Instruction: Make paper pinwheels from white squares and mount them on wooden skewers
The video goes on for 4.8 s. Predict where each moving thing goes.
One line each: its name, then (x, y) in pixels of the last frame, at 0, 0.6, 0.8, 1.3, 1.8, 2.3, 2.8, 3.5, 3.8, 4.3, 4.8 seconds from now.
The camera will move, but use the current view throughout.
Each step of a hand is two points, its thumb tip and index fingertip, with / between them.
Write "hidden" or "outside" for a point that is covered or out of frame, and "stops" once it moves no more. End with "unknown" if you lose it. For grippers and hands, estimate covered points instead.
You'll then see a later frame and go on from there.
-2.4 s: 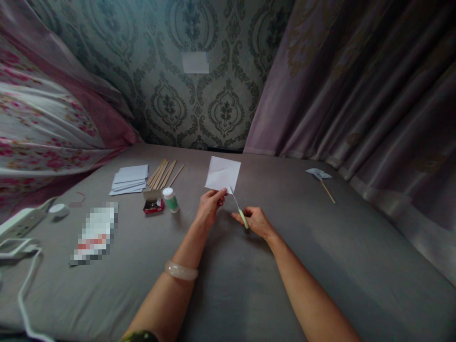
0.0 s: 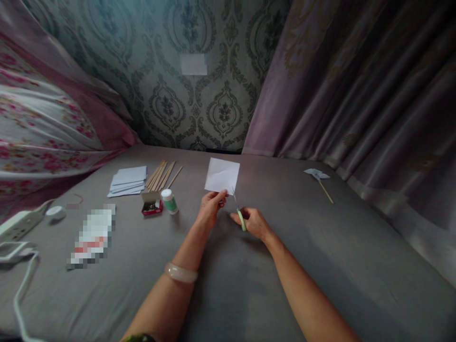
white paper square: (222, 176) (233, 185) (239, 194) (242, 201) (241, 196) (238, 194) (244, 189) (222, 176) stops
green-handled scissors: (239, 213) (269, 196) (270, 197) (265, 197) (262, 198) (258, 200) (264, 197) (251, 202) (242, 206) (238, 212) (237, 213)
left hand: (228, 191)/(226, 196) (236, 202)/(234, 205) (237, 209)/(237, 210) (232, 211)/(234, 214) (226, 199)/(227, 201) (224, 190)/(221, 192) (240, 199)/(235, 204) (227, 191)/(222, 197) stops
right hand: (231, 216)/(238, 221) (260, 193)/(259, 197) (262, 193)/(264, 193) (255, 198)/(258, 197) (252, 200)/(254, 199) (248, 202)/(251, 205) (253, 198)/(258, 206) (241, 202)/(245, 213) (234, 212)/(240, 222) (231, 215)/(235, 227) (229, 217)/(235, 230)

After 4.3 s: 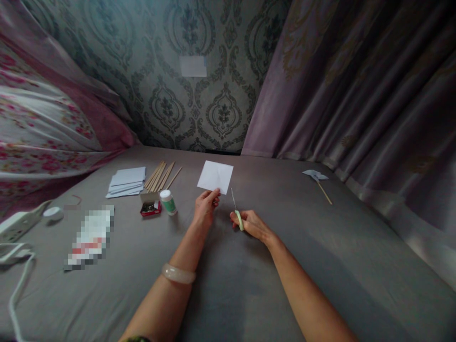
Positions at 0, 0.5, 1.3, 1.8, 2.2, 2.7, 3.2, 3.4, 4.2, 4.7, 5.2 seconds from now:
white paper square: (215, 177) (219, 177) (220, 177) (221, 177) (221, 177) (221, 178) (220, 178) (220, 178) (226, 179) stops
left hand: (221, 190)/(218, 194) (224, 190)/(220, 196) (225, 192)/(222, 197) (226, 191)/(222, 197) (225, 191)/(222, 197) (225, 191)/(222, 197) (226, 191)/(222, 197) (226, 191)/(222, 197) (230, 194)/(226, 199) stops

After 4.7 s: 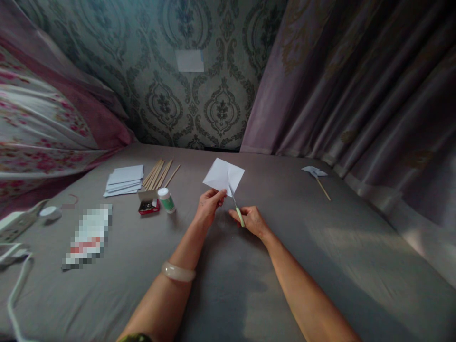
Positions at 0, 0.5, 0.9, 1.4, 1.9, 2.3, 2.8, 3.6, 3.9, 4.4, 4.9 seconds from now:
white paper square: (224, 176) (226, 177) (226, 176) (226, 176) (226, 178) (226, 177) (226, 177) (226, 176) (223, 175) (218, 180) (214, 177)
green-handled scissors: (238, 209) (239, 209) (239, 209) (238, 208) (238, 208) (238, 208) (238, 208) (238, 209) (237, 210) (229, 217) (227, 217)
right hand: (229, 213)/(238, 223) (229, 212)/(237, 223) (229, 212)/(237, 223) (229, 211)/(237, 223) (229, 212)/(237, 223) (230, 212)/(238, 224) (229, 213)/(237, 223) (230, 213)/(238, 223) (229, 213)/(237, 223) (223, 222)/(226, 223) (223, 222)/(227, 225)

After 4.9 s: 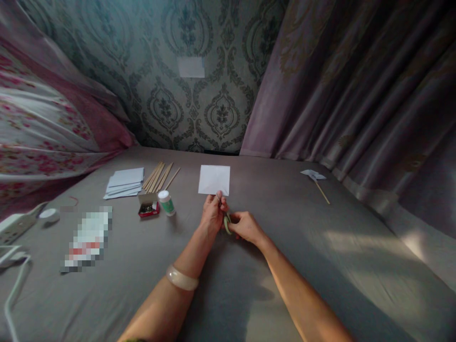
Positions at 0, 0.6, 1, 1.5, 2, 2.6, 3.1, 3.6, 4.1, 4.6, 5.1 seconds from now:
white paper square: (214, 180) (223, 179) (234, 191) (239, 202) (240, 195) (243, 188) (220, 176) (216, 175) (219, 176) stops
green-handled scissors: (227, 219) (254, 197) (269, 197) (260, 198) (261, 198) (264, 198) (244, 202) (234, 214) stops
left hand: (224, 188)/(218, 196) (224, 194)/(222, 195) (222, 200)/(223, 205) (226, 203)/(226, 210) (224, 191)/(224, 196) (241, 204)/(238, 206) (224, 191)/(219, 195) (221, 189)/(217, 194) (223, 191)/(220, 197) stops
right hand: (223, 225)/(227, 227) (246, 202)/(247, 205) (257, 195)/(259, 200) (248, 202)/(255, 206) (248, 199)/(253, 205) (251, 196)/(255, 202) (234, 205)/(239, 214) (225, 216)/(230, 229) stops

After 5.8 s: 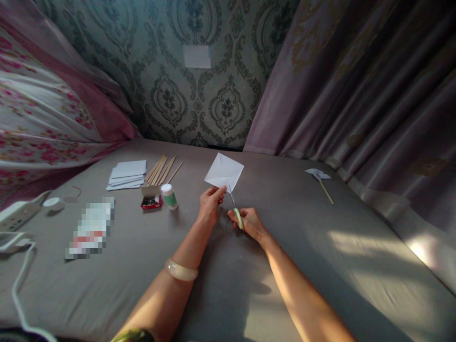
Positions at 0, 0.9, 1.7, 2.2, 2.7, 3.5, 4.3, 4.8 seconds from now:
white paper square: (224, 172) (223, 171) (224, 170) (228, 172) (232, 173) (232, 174) (232, 175) (227, 184)
green-handled scissors: (237, 210) (236, 209) (237, 209) (238, 209) (240, 208) (240, 208) (239, 211) (248, 225)
right hand: (227, 213)/(235, 225) (227, 213)/(235, 225) (228, 213)/(236, 225) (228, 212)/(235, 223) (229, 210)/(235, 220) (230, 209)/(237, 221) (230, 209)/(235, 221) (235, 230)/(248, 235)

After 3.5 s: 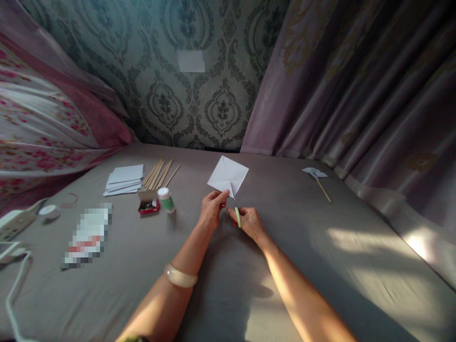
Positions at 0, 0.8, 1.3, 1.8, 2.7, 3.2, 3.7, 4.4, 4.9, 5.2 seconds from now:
white paper square: (228, 176) (228, 176) (224, 186) (243, 194) (249, 209) (243, 213) (235, 215) (235, 217) stops
green-handled scissors: (237, 209) (236, 212) (245, 227) (340, 247) (359, 247) (354, 253) (348, 254) (352, 259) stops
left hand: (230, 192)/(226, 198) (231, 192)/(226, 198) (228, 193)/(223, 196) (236, 204)/(235, 202) (238, 210)/(235, 204) (232, 213)/(229, 210) (224, 220)/(225, 218) (224, 223)/(229, 224) (196, 198)/(194, 205) (168, 200)/(158, 199)
right hand: (227, 211)/(235, 223) (228, 210)/(234, 223) (233, 231)/(246, 237) (326, 246)/(340, 253) (344, 247)/(357, 251) (345, 253)/(354, 257) (344, 257)/(352, 262) (241, 225)/(233, 221) (244, 230)/(233, 223) (243, 229)/(234, 224)

